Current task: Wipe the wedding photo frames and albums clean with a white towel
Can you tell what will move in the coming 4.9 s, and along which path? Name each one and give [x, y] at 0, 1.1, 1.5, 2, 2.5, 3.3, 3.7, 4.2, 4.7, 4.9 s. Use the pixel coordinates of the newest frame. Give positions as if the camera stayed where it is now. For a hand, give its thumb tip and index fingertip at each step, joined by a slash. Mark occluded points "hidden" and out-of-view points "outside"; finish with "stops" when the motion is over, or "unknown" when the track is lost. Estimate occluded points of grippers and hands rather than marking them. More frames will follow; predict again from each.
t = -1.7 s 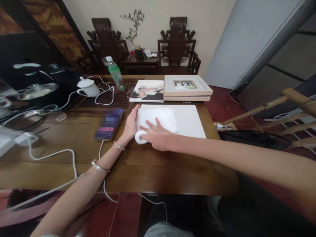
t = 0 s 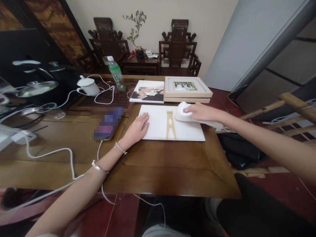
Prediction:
white towel: [190, 114] [186, 112] [195, 137] [185, 108] [190, 125] [185, 107] [188, 119] [190, 126] [178, 109] [177, 123]
right hand: [194, 116]/[188, 119] [194, 114]/[192, 113] [210, 149]/[207, 150] [191, 113]/[187, 114] [200, 135]/[192, 139] [189, 108]/[180, 109] [196, 125]/[191, 128] [201, 132]/[198, 134] [175, 116]/[169, 117] [179, 135]/[165, 135]

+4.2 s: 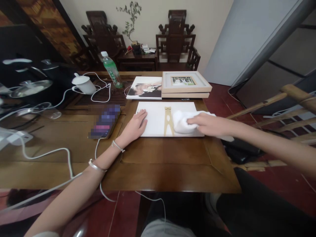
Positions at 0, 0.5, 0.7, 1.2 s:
white towel: [189, 122] [177, 105] [176, 119] [172, 115]
right hand: [200, 127]/[197, 130] [174, 112]/[167, 114] [178, 132]/[164, 132] [174, 127]/[160, 127]

